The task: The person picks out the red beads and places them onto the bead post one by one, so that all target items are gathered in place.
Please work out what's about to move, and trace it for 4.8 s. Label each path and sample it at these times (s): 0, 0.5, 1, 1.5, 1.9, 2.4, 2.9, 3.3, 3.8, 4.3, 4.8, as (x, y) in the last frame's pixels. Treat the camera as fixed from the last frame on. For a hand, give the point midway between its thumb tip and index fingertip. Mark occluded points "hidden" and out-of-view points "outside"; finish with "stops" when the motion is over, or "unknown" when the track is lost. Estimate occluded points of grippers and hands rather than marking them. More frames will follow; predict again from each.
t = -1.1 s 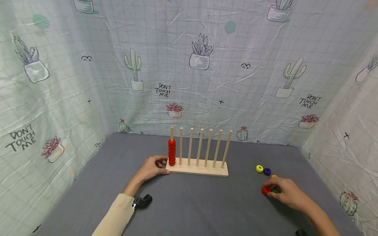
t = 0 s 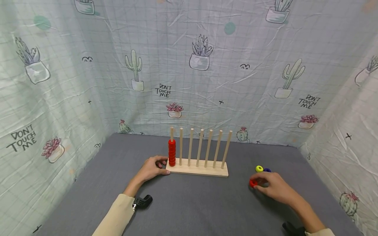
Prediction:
red ring bead: (253, 183) (248, 178) (241, 176) (234, 173) (227, 170) (222, 169) (217, 167) (213, 168) (208, 165) (202, 163) (195, 158)
right hand: (250, 185) (245, 181) (237, 178) (231, 175) (225, 172) (220, 171) (214, 169) (211, 169) (205, 167) (199, 165) (193, 160)

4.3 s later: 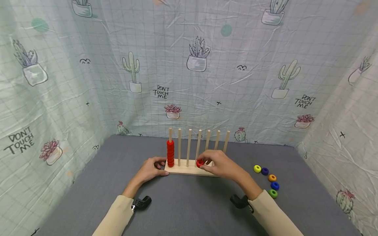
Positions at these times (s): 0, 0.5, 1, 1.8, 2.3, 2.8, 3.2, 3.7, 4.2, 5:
red ring bead: (200, 163) (194, 158) (190, 153) (183, 143) (179, 137) (175, 129) (173, 124) stops
right hand: (197, 165) (191, 160) (188, 155) (180, 146) (176, 139) (173, 130) (170, 125) (168, 125) stops

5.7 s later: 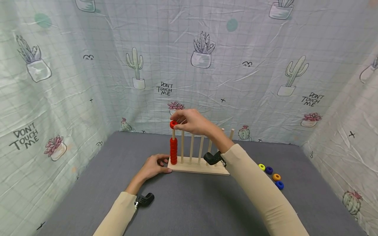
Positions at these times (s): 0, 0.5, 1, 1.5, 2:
red ring bead: (174, 124) (174, 125) (174, 124) (174, 137) (174, 137)

